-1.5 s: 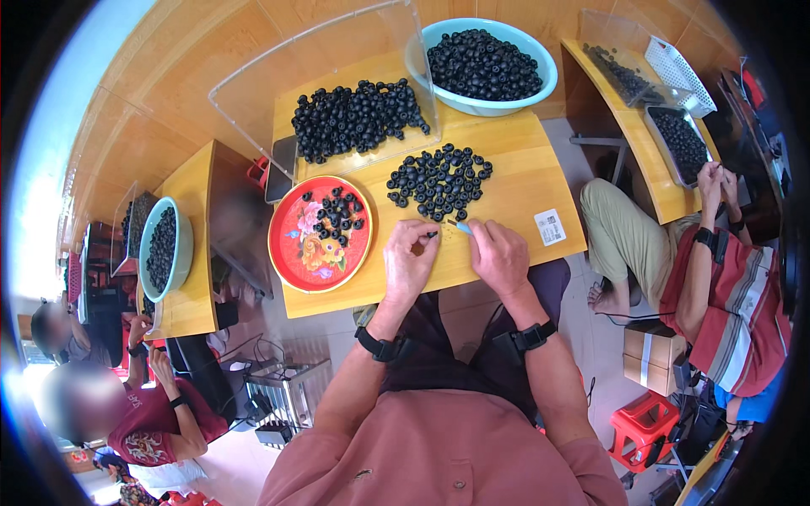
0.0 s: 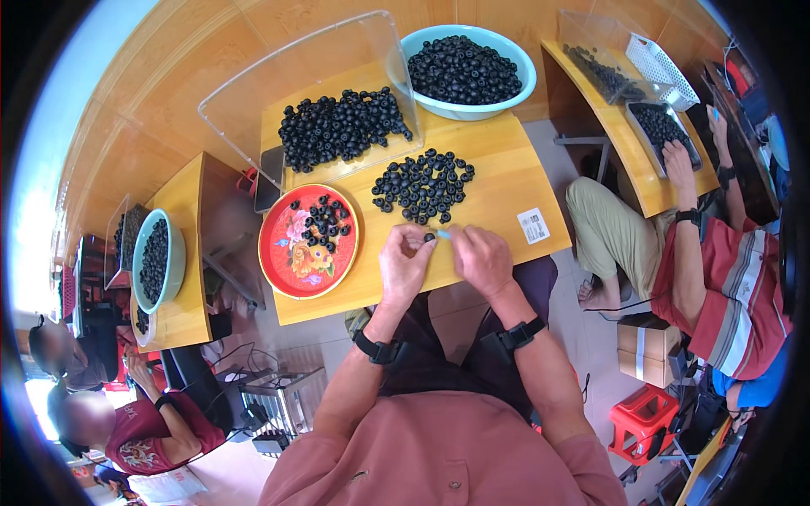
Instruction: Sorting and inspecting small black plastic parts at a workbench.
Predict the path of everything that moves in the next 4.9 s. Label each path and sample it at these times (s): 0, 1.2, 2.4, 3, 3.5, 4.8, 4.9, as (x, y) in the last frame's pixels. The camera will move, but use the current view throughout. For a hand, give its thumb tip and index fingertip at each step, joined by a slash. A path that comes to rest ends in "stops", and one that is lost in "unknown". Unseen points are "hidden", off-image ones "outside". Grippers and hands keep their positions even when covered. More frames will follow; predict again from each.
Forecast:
small black plastic part: hidden hidden (419, 231) (428, 235) (427, 236) (401, 238) (361, 233)
left hand: (432, 242)/(420, 228) (338, 228)/(334, 222) (426, 232)/(418, 221) (432, 241)/(424, 227) (433, 241)/(423, 227) (402, 243)/(397, 232) (365, 239)/(359, 229)

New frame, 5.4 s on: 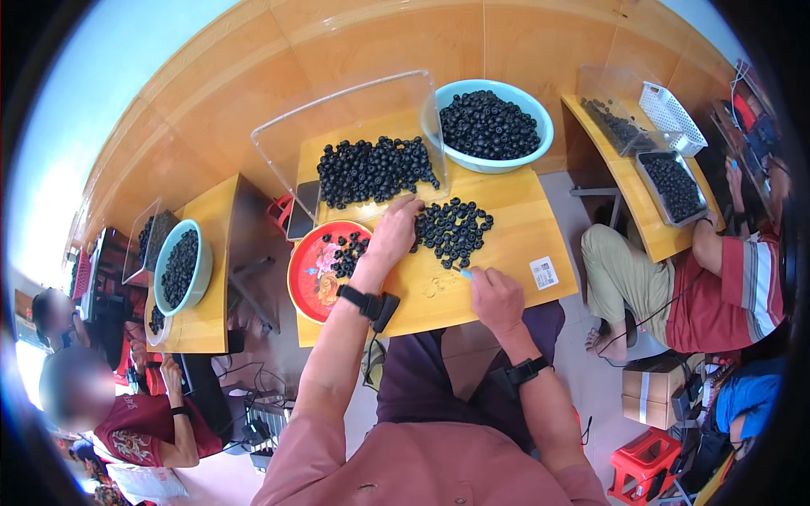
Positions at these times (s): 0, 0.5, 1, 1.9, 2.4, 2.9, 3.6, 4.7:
left hand: (409, 218)/(419, 202) (399, 227)/(408, 209) (404, 258)/(409, 246) (450, 278)/(444, 263) (451, 281)/(448, 265) (450, 279)/(443, 264) (450, 280)/(442, 272) (452, 282)/(447, 267)

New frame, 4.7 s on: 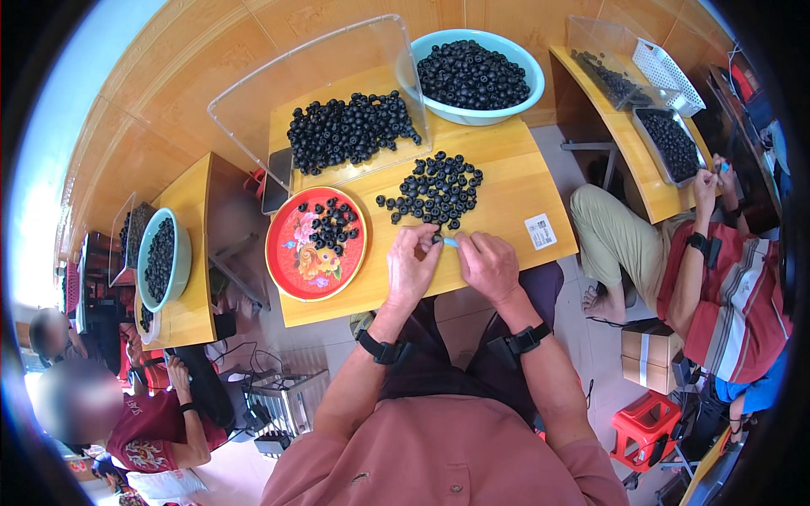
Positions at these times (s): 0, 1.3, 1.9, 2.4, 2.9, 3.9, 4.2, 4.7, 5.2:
left hand: (440, 245)/(433, 228) (402, 219)/(396, 206) (428, 241)/(423, 230) (437, 245)/(430, 230) (439, 246)/(427, 234) (431, 244)/(430, 238) (422, 251)/(420, 247) (436, 241)/(427, 230) (437, 243)/(429, 231)

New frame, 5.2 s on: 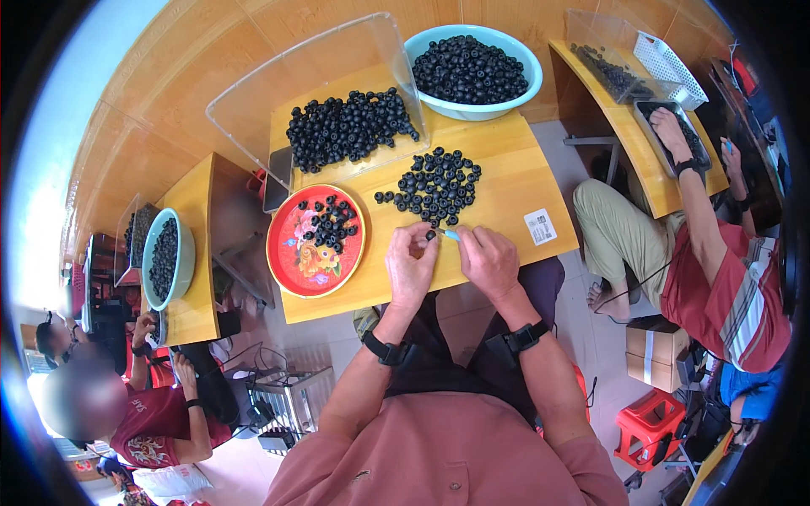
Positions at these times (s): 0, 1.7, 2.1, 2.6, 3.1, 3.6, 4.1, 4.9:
left hand: (437, 239)/(428, 228) (354, 213)/(354, 201) (378, 204)/(374, 195) (427, 231)/(420, 222) (438, 238)/(430, 222) stops

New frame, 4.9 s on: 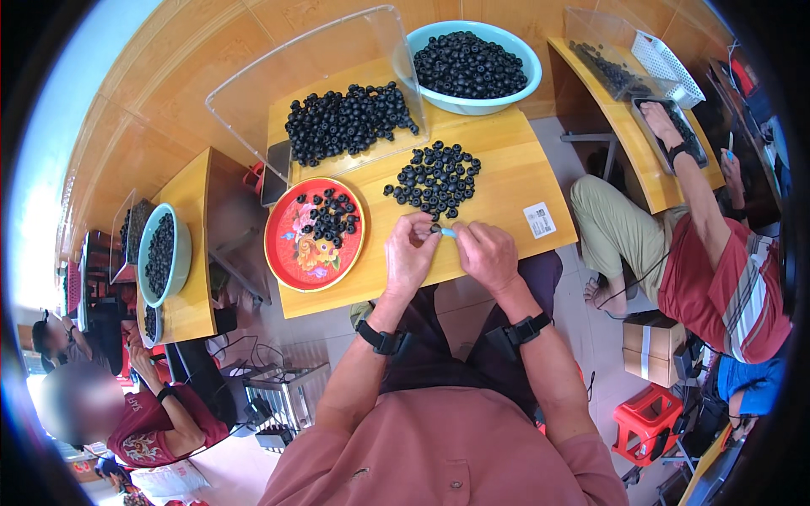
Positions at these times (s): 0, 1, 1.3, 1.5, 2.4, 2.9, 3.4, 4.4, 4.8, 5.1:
small black plastic part: (389, 190) (389, 190) (389, 190) (389, 190) (389, 190) (389, 190) (389, 190) (387, 190) (386, 190) (422, 218)
left hand: (439, 233)/(429, 217) (436, 231)/(421, 235) (437, 231)/(431, 220) (436, 232)/(433, 222) (432, 228)/(427, 217) (439, 234)/(432, 219) (440, 232)/(429, 220) (373, 200)/(375, 183) (389, 197)/(391, 188) (425, 225)/(419, 213)

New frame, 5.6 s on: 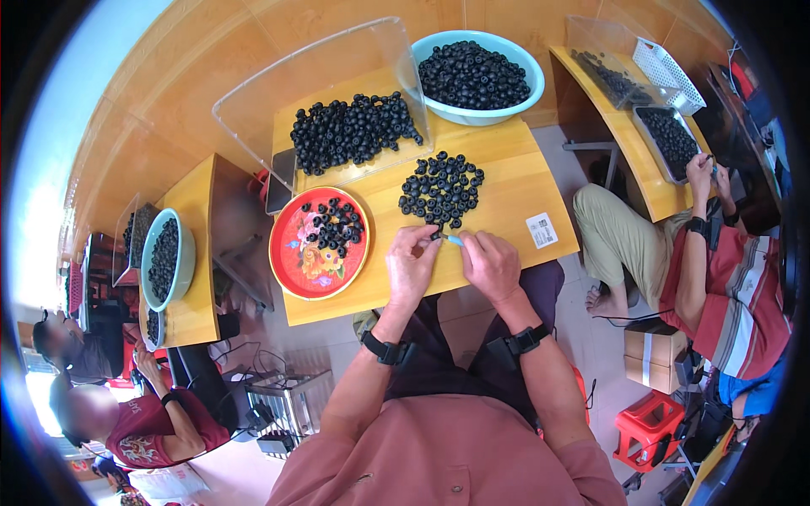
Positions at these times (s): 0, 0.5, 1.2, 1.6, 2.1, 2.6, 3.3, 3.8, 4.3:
left hand: (439, 241)/(434, 229) (442, 245)/(435, 228) (439, 243)/(435, 232) (429, 240)/(425, 231) (368, 217)/(368, 198) (403, 212)/(408, 200) (442, 241)/(433, 226) (444, 242)/(437, 227) (440, 244)/(429, 234)

